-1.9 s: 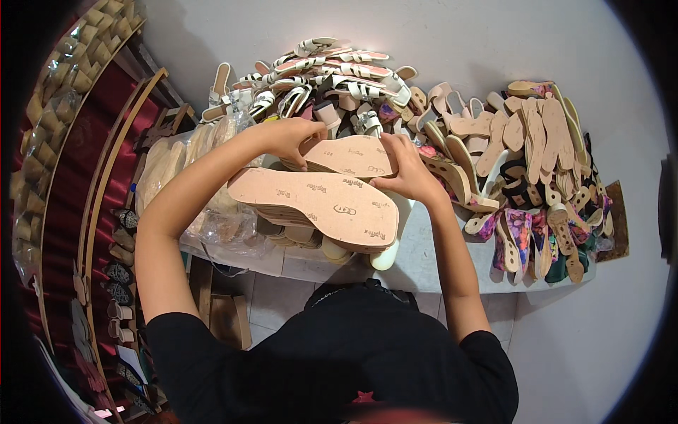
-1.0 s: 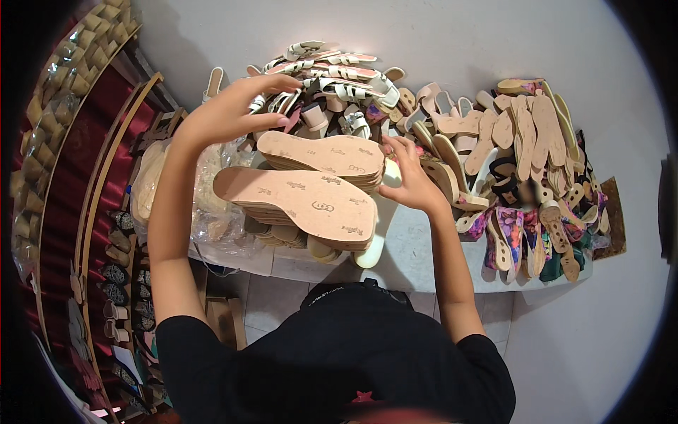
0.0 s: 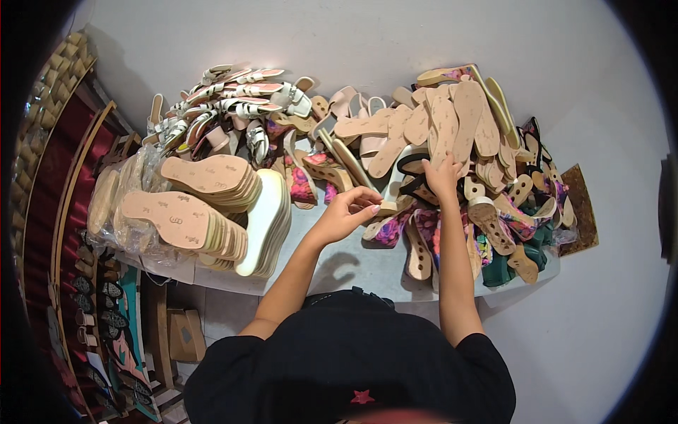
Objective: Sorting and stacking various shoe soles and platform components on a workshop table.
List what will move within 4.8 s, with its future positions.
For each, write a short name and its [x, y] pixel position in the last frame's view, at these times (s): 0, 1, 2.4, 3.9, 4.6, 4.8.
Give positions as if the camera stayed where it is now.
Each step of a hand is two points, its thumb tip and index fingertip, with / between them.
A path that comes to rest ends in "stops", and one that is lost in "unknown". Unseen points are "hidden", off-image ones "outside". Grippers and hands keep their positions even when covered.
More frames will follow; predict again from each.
tan insole board: [444, 122] [371, 138] hidden hidden hidden hidden
tan insole board: [467, 117] [470, 110] [351, 150] [191, 154] [199, 167] [198, 167]
left hand: [378, 210]/[380, 202] [382, 155]/[380, 151] [367, 180]/[361, 166] [165, 166]/[182, 138] [174, 180]/[189, 151] [173, 179]/[188, 152]
right hand: [422, 162]/[449, 153] [447, 139]/[472, 136] [370, 205]/[378, 181] [234, 178]/[237, 126] [240, 193]/[230, 139] [239, 193]/[225, 140]

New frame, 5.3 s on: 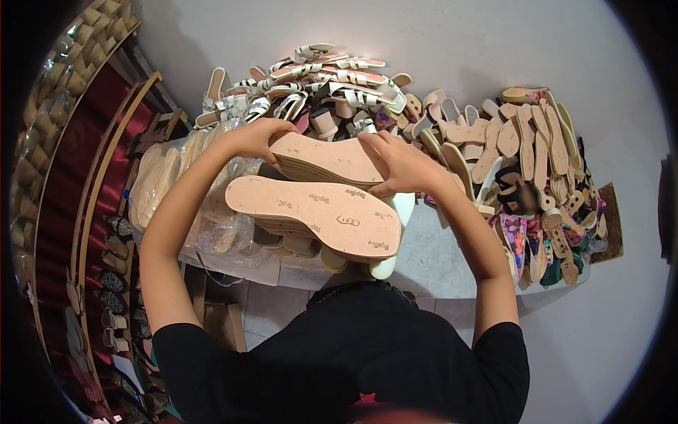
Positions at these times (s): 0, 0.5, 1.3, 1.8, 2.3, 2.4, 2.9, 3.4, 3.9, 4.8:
tan insole with pale yellow edge: [567, 130] [567, 130] [567, 130] [563, 130] [547, 122] [540, 135] [514, 144] [513, 141] [484, 149] [499, 231]
tan insole board: hidden hidden hidden [554, 119] [538, 136] [539, 155] [485, 159] [476, 137] [465, 135] hidden
left hand: [272, 167]/[297, 136] [265, 135]/[272, 76] [517, 216]/[513, 205] [540, 199]/[537, 191] [524, 152]/[522, 125] [515, 153]/[512, 117] [486, 175]/[468, 158] [480, 186]/[470, 173] [460, 188]/[471, 183] [475, 273]/[474, 240]
right hand: [375, 192]/[363, 135] [419, 202]/[413, 132] [531, 174]/[545, 156] [559, 148]/[571, 147] [566, 148]/[568, 140] [559, 152]/[563, 147] [545, 157]/[549, 151] [506, 192]/[514, 179] [475, 210]/[492, 185] [517, 227]/[532, 164]

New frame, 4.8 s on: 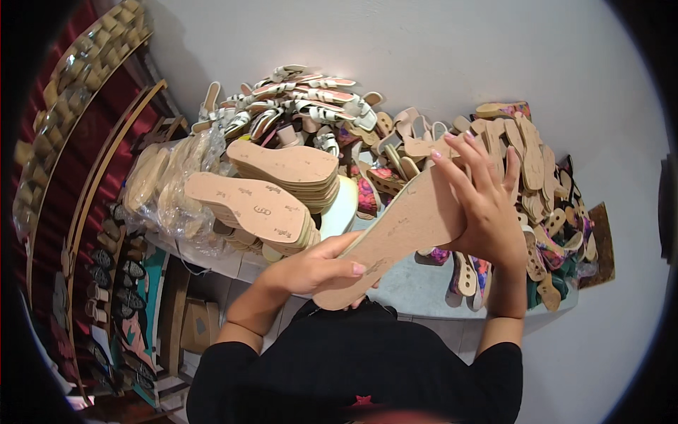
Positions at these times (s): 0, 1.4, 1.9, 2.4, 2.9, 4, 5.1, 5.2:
tan insole with pale yellow edge: [400, 228] [231, 190] [236, 187] [237, 183] [241, 185] [243, 197] stops
left hand: [363, 266]/[384, 240] [196, 202]/[203, 162] [204, 204]/[209, 160] [207, 202]/[208, 160] [208, 202]/[209, 165] [338, 274]/[343, 256] [435, 172]/[434, 157] [428, 162]/[427, 146]
right hand: [441, 231]/[438, 157] [271, 237]/[287, 166] [277, 237]/[281, 168] [273, 231]/[279, 164] [274, 233]/[280, 170] [364, 209]/[386, 160] [478, 182]/[487, 171] [477, 180]/[485, 169]

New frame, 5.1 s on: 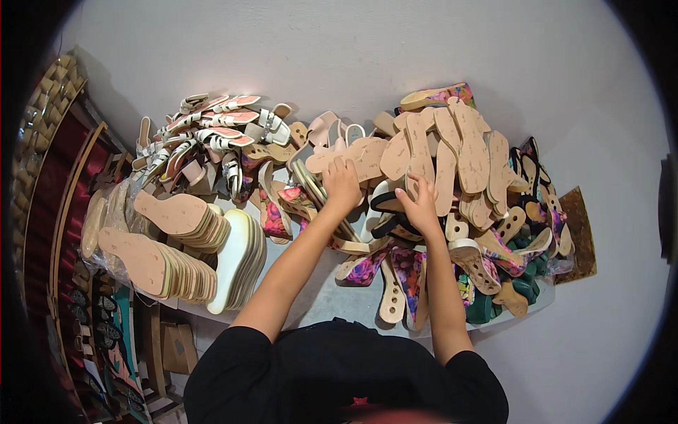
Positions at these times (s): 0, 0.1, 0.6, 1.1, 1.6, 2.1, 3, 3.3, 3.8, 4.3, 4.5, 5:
tan insole board: [344, 158] [348, 156] [336, 146] [338, 195] [201, 263] [128, 203] [161, 204] stops
tan insole with pale yellow edge: hidden hidden hidden hidden hidden hidden [322, 199] [322, 199] [322, 199] [322, 199] [327, 201] [337, 176]
left hand: [351, 184]/[347, 166] [341, 173]/[338, 155] [317, 158]/[321, 145] [296, 231]/[300, 190] [176, 290]/[169, 250] [114, 229]/[109, 185] [136, 206]/[148, 183] [139, 214]/[152, 185] [131, 214]/[144, 174] [102, 285]/[98, 262] [200, 328]/[203, 313] [332, 215]/[311, 188]
right hand: [397, 192]/[410, 175] [395, 189]/[408, 173] [395, 191]/[408, 173] [395, 173]/[393, 141] [283, 238]/[256, 175] [181, 217]/[150, 150] [195, 227]/[197, 184] [198, 234]/[193, 180] [197, 237]/[187, 176] [283, 200]/[297, 159] [328, 202]/[339, 187] [356, 177]/[356, 172]

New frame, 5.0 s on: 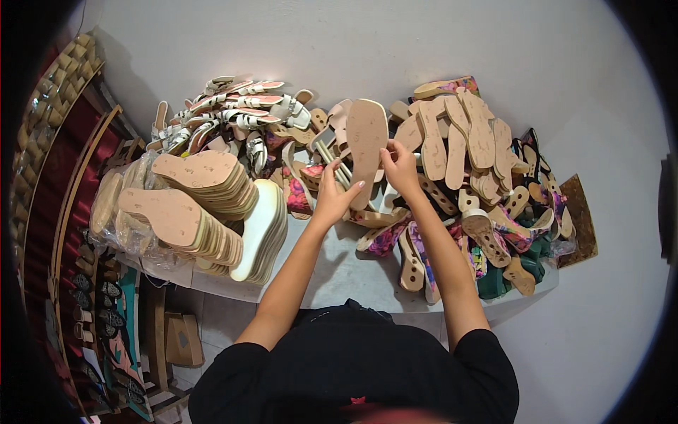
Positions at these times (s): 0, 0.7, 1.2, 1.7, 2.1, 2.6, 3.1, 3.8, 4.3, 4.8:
tan insole with pale yellow edge: [366, 148] [368, 157] [353, 170] [354, 166] [291, 159] [102, 161] [153, 196] [197, 163] stops
tan insole board: [431, 141] [421, 129] [386, 131] [384, 182] [405, 136] [286, 108] [266, 102] [303, 102] [307, 105] [306, 108]
left hand: [360, 184]/[340, 160] [363, 169]/[366, 157] [337, 161]/[360, 167] [340, 172]/[347, 168] [292, 205]/[286, 183] [114, 205]/[99, 168] [136, 224]/[146, 176] [179, 174]/[197, 143] [182, 178]/[201, 148] [182, 180]/[200, 151]
right hand: [381, 151]/[381, 148] [413, 153]/[433, 129] [415, 157]/[409, 111] [415, 179]/[403, 139] [400, 176]/[410, 118] [305, 158]/[324, 109] [273, 150]/[298, 117] [297, 148]/[325, 129] [303, 146]/[323, 131] [300, 151]/[325, 134]

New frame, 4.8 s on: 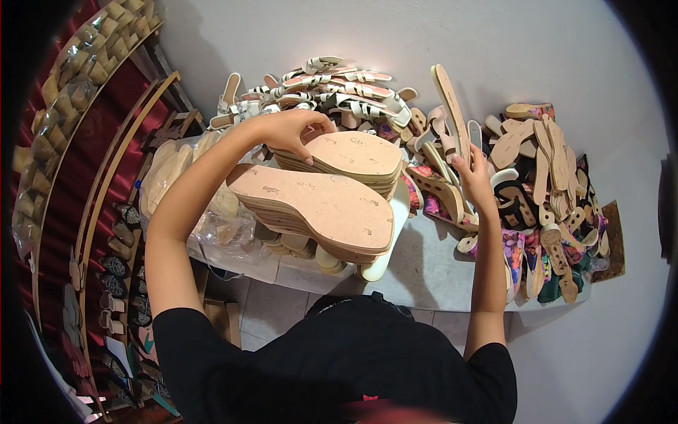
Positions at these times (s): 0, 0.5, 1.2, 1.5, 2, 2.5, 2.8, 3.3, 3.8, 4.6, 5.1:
tan insole board: [451, 114] [429, 107] [301, 185] [301, 185] [306, 186] [326, 200] stops
bunch of tan insoles: [558, 156] [558, 156] [558, 156] [558, 156] [558, 156] [558, 156] [558, 156] [558, 156] [553, 150] [502, 163] [488, 169]
left hand: [309, 164]/[332, 133] [306, 166]/[331, 131] [229, 192]/[241, 135] [237, 206]/[255, 146] [239, 201]/[252, 146] [363, 314]/[352, 276] [497, 289]/[491, 282] [516, 235]/[516, 232] [526, 223]/[524, 221] [498, 163]/[497, 154] [477, 176]/[489, 172]
right hand: [452, 156]/[463, 142] [438, 159]/[453, 136] [317, 228]/[353, 181] [317, 231]/[353, 186] [324, 235]/[352, 157] [394, 249]/[423, 161] [478, 223]/[496, 175] [538, 185]/[554, 174] [539, 171]/[561, 155] [507, 209]/[515, 168] [485, 227]/[503, 174]

